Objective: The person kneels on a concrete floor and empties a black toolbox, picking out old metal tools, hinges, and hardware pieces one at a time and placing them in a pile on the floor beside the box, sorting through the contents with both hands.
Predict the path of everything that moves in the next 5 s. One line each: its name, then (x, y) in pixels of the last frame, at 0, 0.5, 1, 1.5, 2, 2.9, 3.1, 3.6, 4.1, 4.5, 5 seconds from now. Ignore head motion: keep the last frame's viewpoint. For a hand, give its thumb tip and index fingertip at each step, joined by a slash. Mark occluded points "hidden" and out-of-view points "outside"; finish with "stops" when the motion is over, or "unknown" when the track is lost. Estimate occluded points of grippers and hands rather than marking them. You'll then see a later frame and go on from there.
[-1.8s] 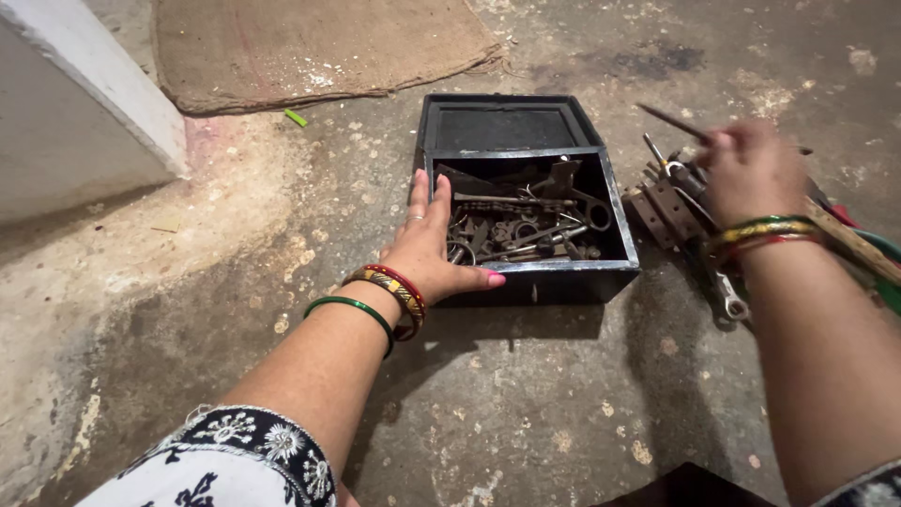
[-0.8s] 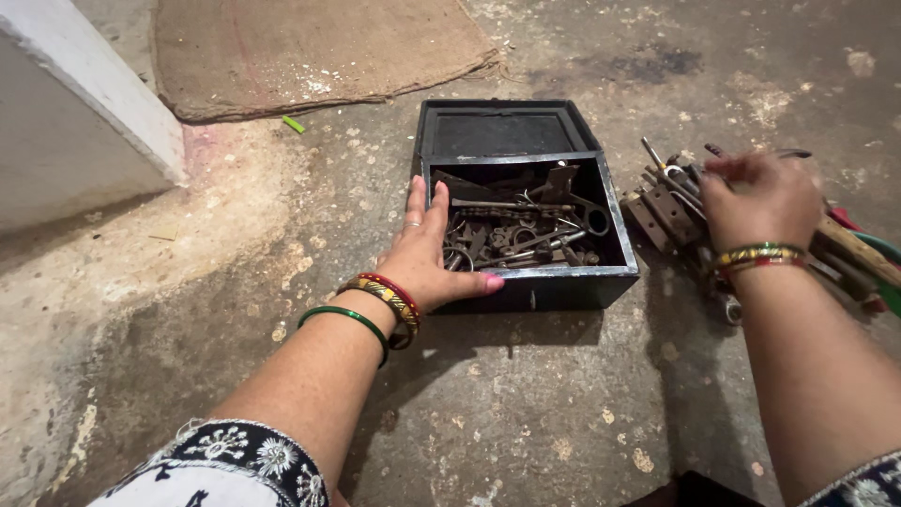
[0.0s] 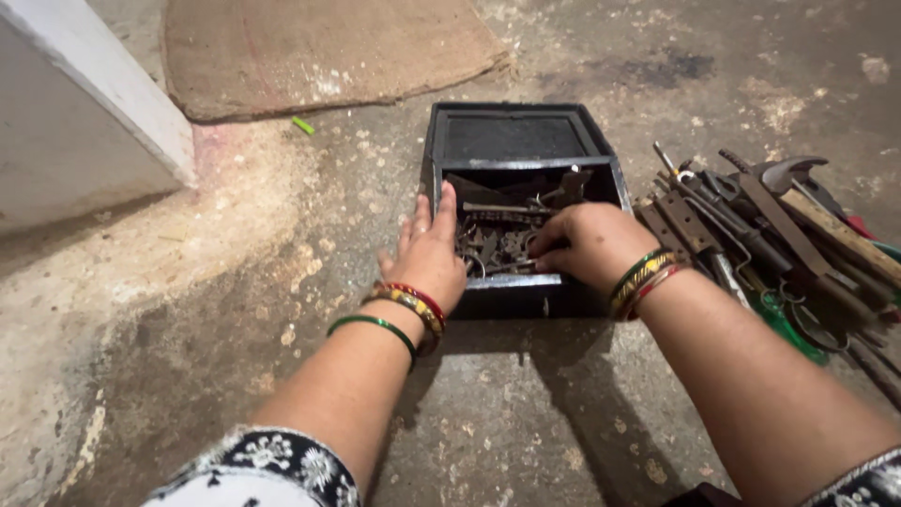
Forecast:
slim silver metal tool: (524, 263) (531, 264) (545, 243) (647, 222) (751, 190) hidden hidden hidden hidden hidden hidden
small dark spanner: hidden hidden hidden (544, 261) (544, 261) (544, 261) (543, 251) (541, 221) (539, 185) (692, 170) (702, 207)
left hand: (452, 260)/(444, 185) (445, 269)/(441, 191) (449, 272)/(435, 202) (471, 287)/(449, 205) (485, 295)/(449, 205) (500, 299)/(441, 206) (500, 299)/(435, 208) (507, 309)/(435, 206) stops
right hand: (542, 266)/(540, 251) (551, 265)/(546, 254) (568, 251)/(572, 240) (652, 233)/(657, 216) (765, 205)/(773, 198) (614, 184)/(613, 171) (541, 246)/(535, 234) (552, 271)/(546, 260) (556, 193)/(552, 183) (701, 178)/(704, 158) (710, 221)/(705, 204)

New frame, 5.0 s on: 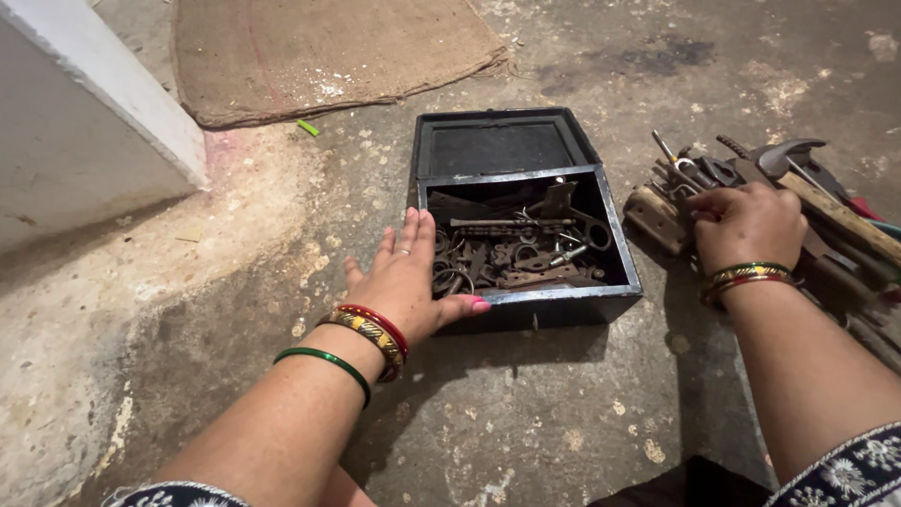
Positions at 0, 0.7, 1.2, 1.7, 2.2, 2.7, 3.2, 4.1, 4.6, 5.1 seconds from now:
small dark spanner: (693, 206) (687, 228) (682, 250) stops
bent rusty metal rod: (496, 223) (496, 223) (496, 223) (471, 230) (478, 242) (487, 236) (535, 155) (719, 132) (690, 191) (677, 210)
right hand: (701, 220)/(696, 203) (618, 174)/(616, 158) (502, 244)/(492, 220) (503, 252)/(493, 219) (512, 245)/(502, 233) (520, 238)/(508, 236) (532, 160)/(519, 154) (713, 163)/(721, 149) (693, 218)/(707, 196) (687, 221)/(694, 207)

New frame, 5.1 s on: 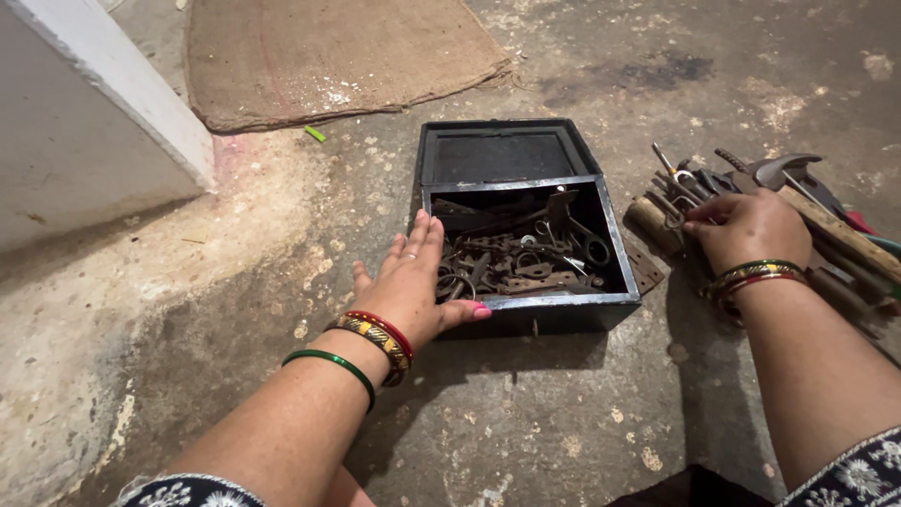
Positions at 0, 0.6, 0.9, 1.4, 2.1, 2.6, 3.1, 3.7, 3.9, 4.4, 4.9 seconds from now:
rusty chain tool with wire hook: hidden hidden (489, 242) (479, 243) (500, 227) (525, 165) (597, 121) (768, 147) (769, 173) (768, 192) (763, 198)
right hand: (691, 229)/(698, 215) (575, 200)/(572, 187) (507, 250)/(504, 231) (502, 268)/(497, 229) (519, 236)/(522, 223) (548, 159)/(541, 161) (674, 69)/(647, 83) (837, 109)/(821, 119) (809, 144)/(818, 152) (776, 187)/(799, 192) (700, 139)/(742, 116)

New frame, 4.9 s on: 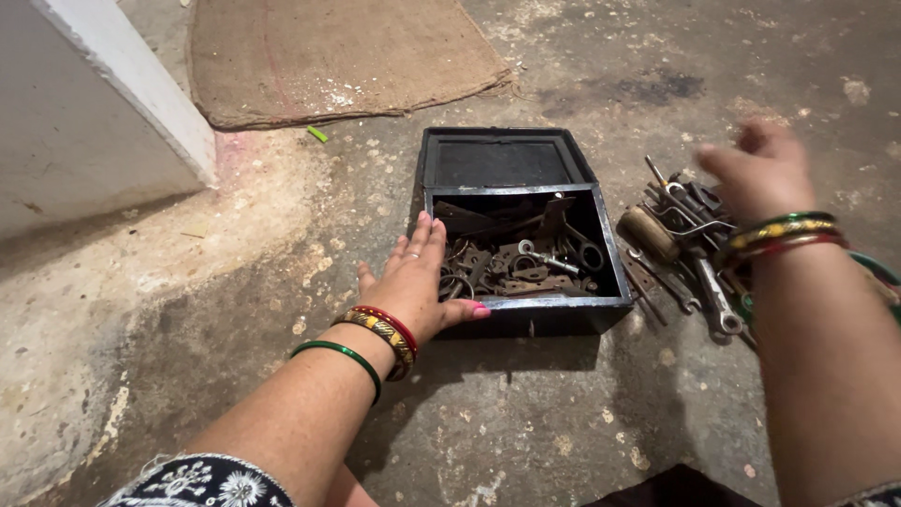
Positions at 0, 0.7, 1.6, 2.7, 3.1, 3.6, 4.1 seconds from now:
right hand: (699, 151)/(740, 131) (486, 283)/(463, 262) (580, 194)/(571, 182) (665, 206)/(680, 188) (564, 221)/(562, 201) (491, 275)/(507, 256) (516, 264)/(510, 243)

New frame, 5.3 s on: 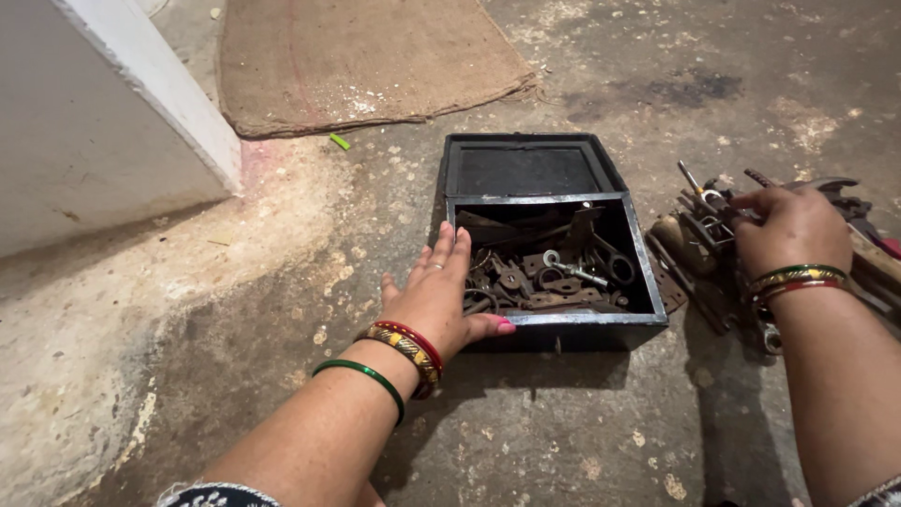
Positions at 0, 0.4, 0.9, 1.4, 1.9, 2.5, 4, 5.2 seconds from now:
right hand: (743, 224)/(744, 205) (702, 177)/(705, 160) (553, 272)/(545, 252) (545, 286)/(526, 265) (550, 284)/(543, 274) (562, 266)/(542, 262) (710, 227)/(707, 194) (580, 232)/(567, 205)

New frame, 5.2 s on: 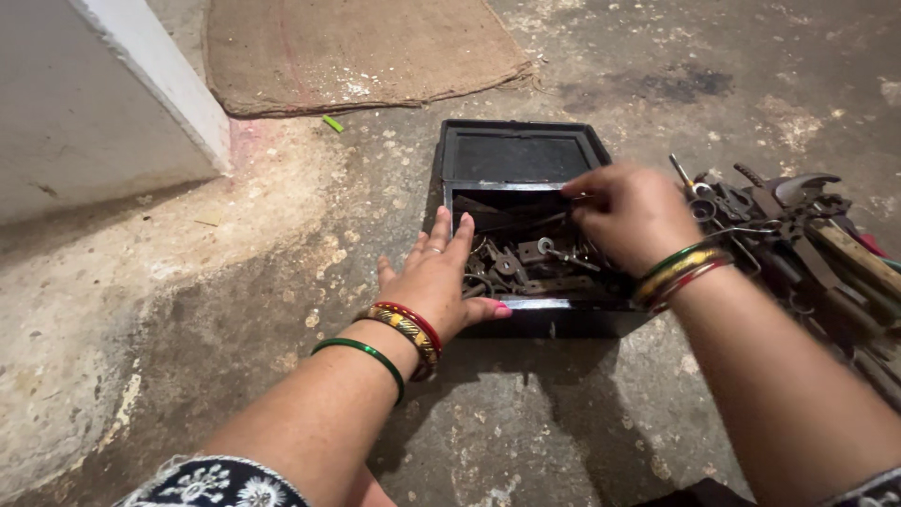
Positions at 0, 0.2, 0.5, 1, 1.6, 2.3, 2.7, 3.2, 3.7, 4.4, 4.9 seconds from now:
shiny silver bolt: (574, 261) hidden hidden hidden hidden (680, 166) (763, 184) (768, 194) hidden hidden hidden
left hand: (506, 318)/(464, 216) (506, 319)/(463, 215) (506, 318)/(464, 214) (506, 320)/(455, 212) (506, 320)/(459, 210) (504, 315)/(458, 210) (512, 298)/(459, 209) (507, 307)/(460, 211) stops
right hand: (580, 216)/(567, 189) (557, 241)/(545, 217) (565, 253)/(551, 235) (579, 255)/(557, 240) (577, 247)/(556, 235) (695, 195)/(680, 163) (772, 213)/(777, 188) (777, 208)/(764, 184) (762, 206)/(756, 188) (589, 213)/(581, 184) (585, 232)/(571, 202)

